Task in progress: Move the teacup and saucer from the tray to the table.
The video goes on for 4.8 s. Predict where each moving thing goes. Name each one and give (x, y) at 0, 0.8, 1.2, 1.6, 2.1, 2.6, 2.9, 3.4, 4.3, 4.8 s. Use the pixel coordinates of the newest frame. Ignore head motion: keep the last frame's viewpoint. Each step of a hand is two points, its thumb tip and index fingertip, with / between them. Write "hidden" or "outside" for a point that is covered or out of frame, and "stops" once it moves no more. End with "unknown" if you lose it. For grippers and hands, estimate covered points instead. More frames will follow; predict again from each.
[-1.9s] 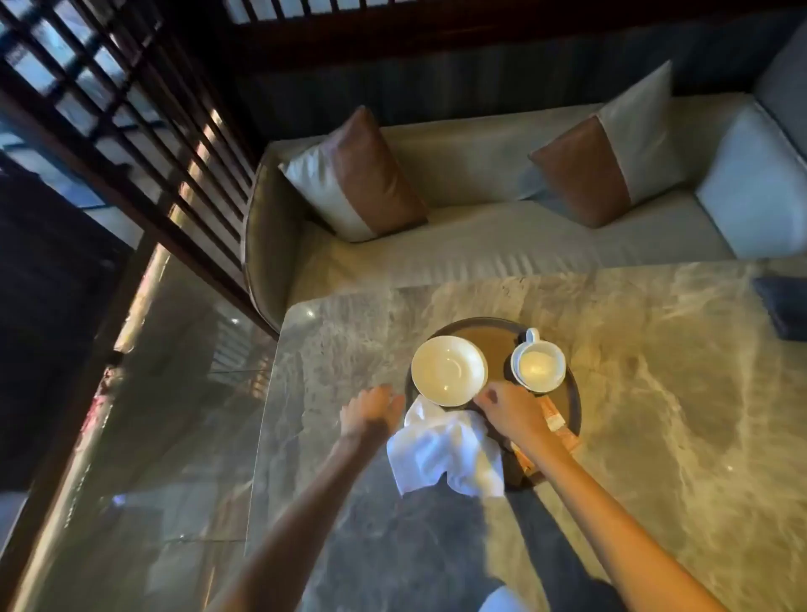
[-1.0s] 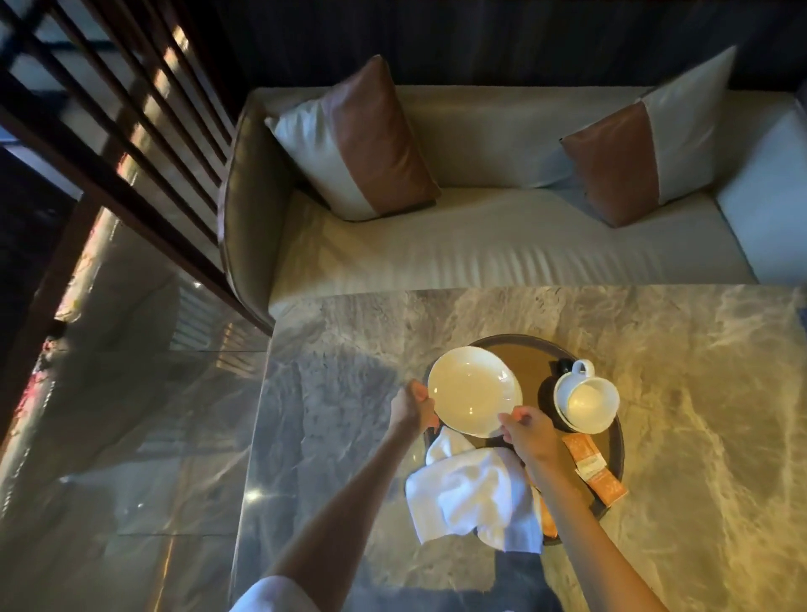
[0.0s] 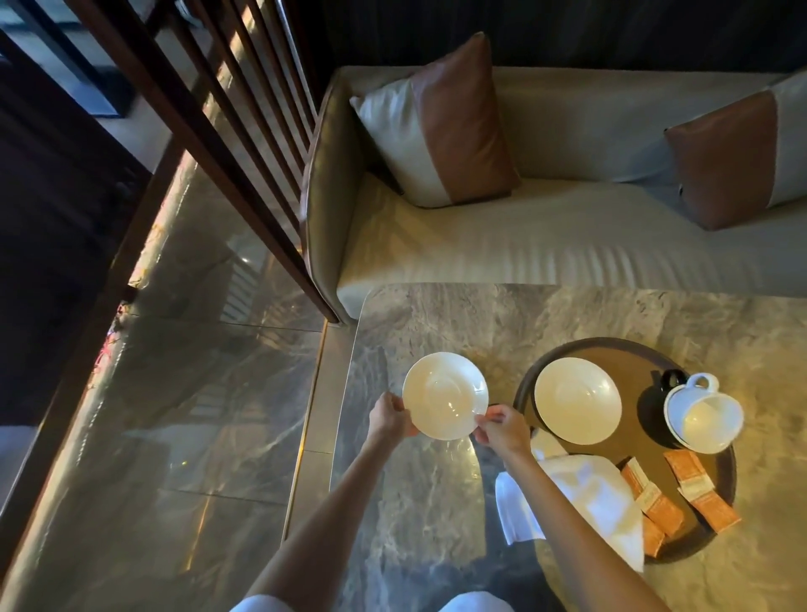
white saucer: (577, 400) (579, 399) (572, 395) (458, 488) (448, 509) stops
left hand: (403, 417)/(404, 411) (541, 403)/(534, 405) (530, 402)/(527, 403) (415, 511)/(414, 502) (402, 530)/(403, 518) (401, 534)/(401, 520) (401, 533)/(399, 523) (398, 526)/(393, 522) (701, 416)/(682, 403) (697, 432)/(679, 415)
right hand: (475, 416)/(480, 416) (614, 425)/(619, 419) (605, 427)/(611, 422) (493, 511)/(499, 503) (483, 533)/(494, 523) (481, 538)/(492, 528) (480, 539)/(491, 529) (512, 546)/(510, 540) (741, 430)/(729, 413) (730, 423)/(719, 407)

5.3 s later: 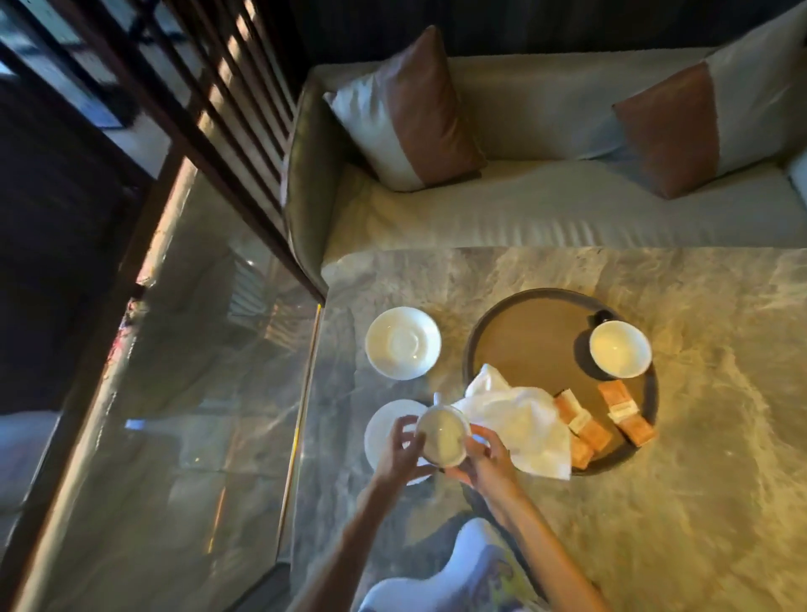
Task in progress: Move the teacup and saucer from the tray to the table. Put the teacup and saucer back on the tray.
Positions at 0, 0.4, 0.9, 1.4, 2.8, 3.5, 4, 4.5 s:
white teacup: (443, 434) (403, 451) (397, 443) (404, 445) stops
black teacup with white interior: (619, 348) (619, 348) (619, 348) (619, 348) (619, 348) (620, 348) (610, 349) (469, 314)
left hand: (425, 434)/(422, 427) (382, 465)/(384, 443) (382, 452)/(381, 433) (392, 453)/(385, 434) (387, 431)/(375, 423) (618, 350)/(593, 342) (597, 354)/(596, 338) (445, 325)/(447, 302)
right hand: (465, 443)/(465, 432) (423, 458)/(419, 442) (422, 448)/(419, 432) (426, 449)/(422, 434) (455, 442)/(448, 439) (650, 354)/(650, 345) (632, 364)/(632, 342) (484, 330)/(491, 305)

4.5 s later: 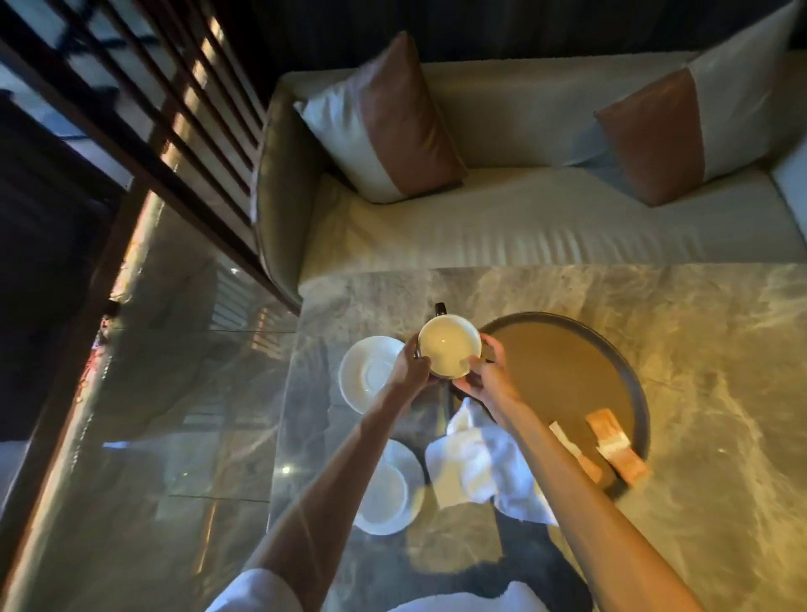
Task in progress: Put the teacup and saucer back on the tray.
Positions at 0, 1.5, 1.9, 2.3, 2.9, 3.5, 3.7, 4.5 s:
white saucer: (373, 374) (373, 374) (373, 374) (373, 374) (373, 374) (381, 376) (391, 366) (502, 371)
black teacup with white interior: (449, 346) (383, 377) (382, 376) (381, 376) (381, 375) (379, 375) (391, 367) (505, 369)
left hand: (422, 361)/(426, 333) (359, 386)/(359, 361) (356, 386)/(358, 367) (356, 386)/(360, 370) (356, 367)/(338, 363) (353, 372)/(358, 377) (364, 363)/(367, 364) (480, 369)/(487, 371)
right hand: (465, 365)/(472, 338) (398, 394)/(407, 369) (397, 389)/(409, 371) (395, 388)/(406, 372) (402, 365)/(419, 360) (397, 372)/(407, 364) (411, 367)/(419, 357) (527, 370)/(535, 363)

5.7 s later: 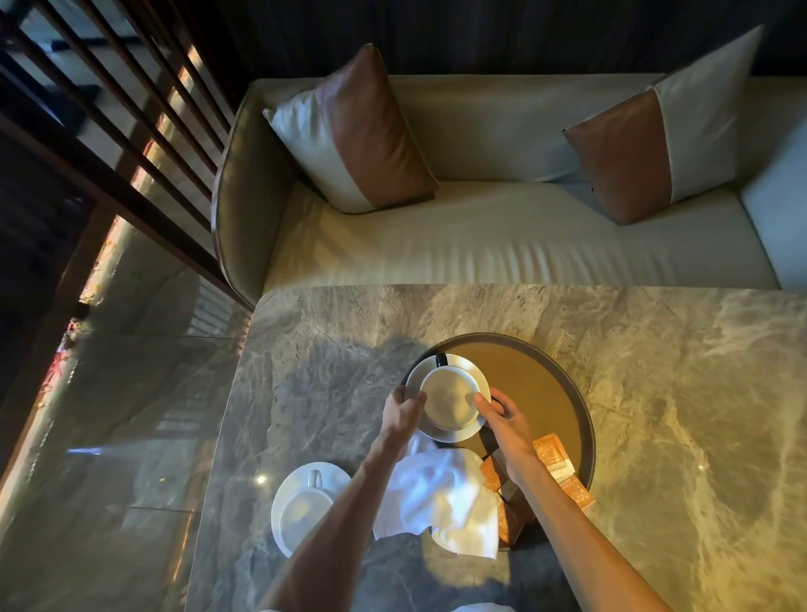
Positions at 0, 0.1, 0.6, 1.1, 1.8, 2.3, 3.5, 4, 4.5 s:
white saucer: (311, 507) (311, 507) (311, 507) (311, 507) (311, 507) (311, 507) (306, 519) (318, 528) (513, 466)
white teacup: (306, 517) (306, 517) (306, 517) (306, 517) (306, 517) (306, 517) (296, 523) (309, 539) (515, 471)
left hand: (426, 397)/(432, 398) (427, 395)/(432, 395) (429, 396)/(428, 397) (426, 393)/(429, 397) (426, 391)/(431, 399) (424, 391)/(424, 391) (258, 530)/(276, 519) (272, 545)/(283, 527) (492, 471)/(486, 466)
right hand: (474, 398)/(481, 390) (475, 397)/(482, 390) (476, 396)/(485, 387) (476, 400)/(486, 390) (476, 400)/(486, 389) (485, 401)/(492, 394) (317, 522)/(329, 504) (333, 540)/(355, 511) (544, 474)/(552, 454)

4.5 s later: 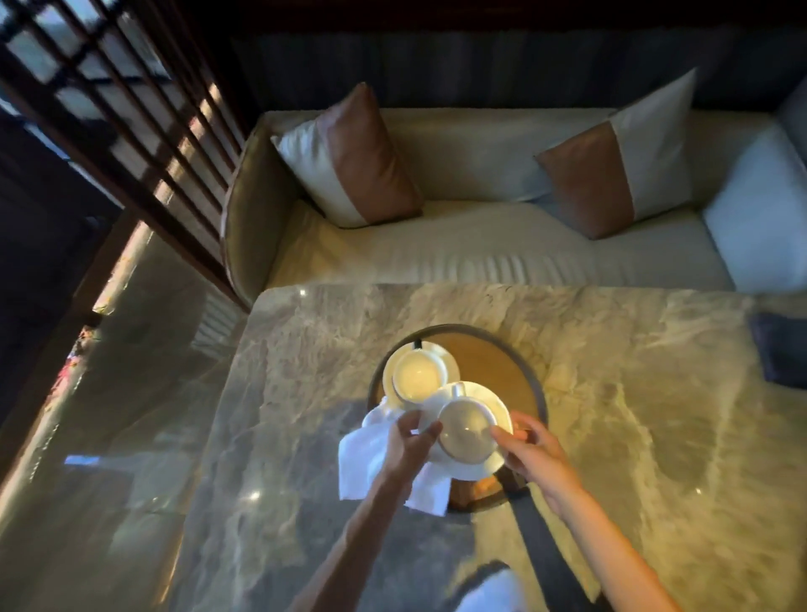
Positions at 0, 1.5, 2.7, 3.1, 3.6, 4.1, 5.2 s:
white saucer: (467, 430) (500, 385) (496, 383) stops
white teacup: (465, 430) (503, 380) (498, 378) stops
left hand: (441, 423)/(440, 425) (484, 378)/(475, 388) (485, 388)/(471, 398) (483, 389)/(469, 401) (482, 392)/(467, 399) (482, 391)/(466, 395) (436, 421)/(445, 436)
right hand: (489, 431)/(500, 420) (524, 382)/(529, 384) (509, 401)/(530, 396) (510, 401)/(528, 397) (510, 400)/(526, 395) (511, 399)/(526, 392) (526, 421)/(526, 416)

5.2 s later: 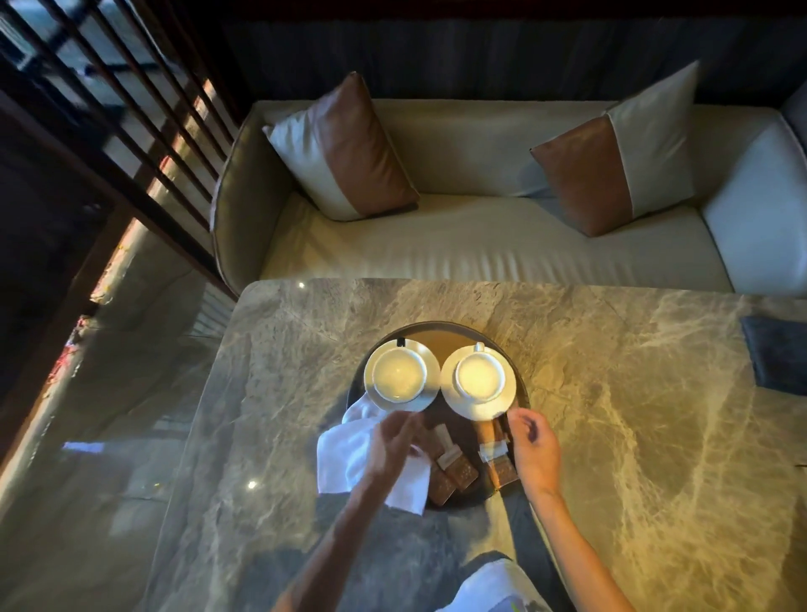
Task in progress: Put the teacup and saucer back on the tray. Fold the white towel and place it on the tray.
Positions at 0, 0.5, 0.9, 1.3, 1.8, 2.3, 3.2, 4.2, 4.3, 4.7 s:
white towel: (367, 457) (389, 449) (391, 456) (341, 431) (434, 324) (477, 302) hidden outside outside (556, 248)
left hand: (415, 416)/(424, 431) (358, 472)/(337, 439) (319, 467)/(322, 451) (286, 411)/(343, 385) (233, 289)/(245, 274) outside/(214, 50) unknown
right hand: (507, 417)/(508, 413) (410, 468)/(420, 458) (420, 462)/(418, 460) (405, 436)/(410, 366) (561, 239)/(578, 225) unknown

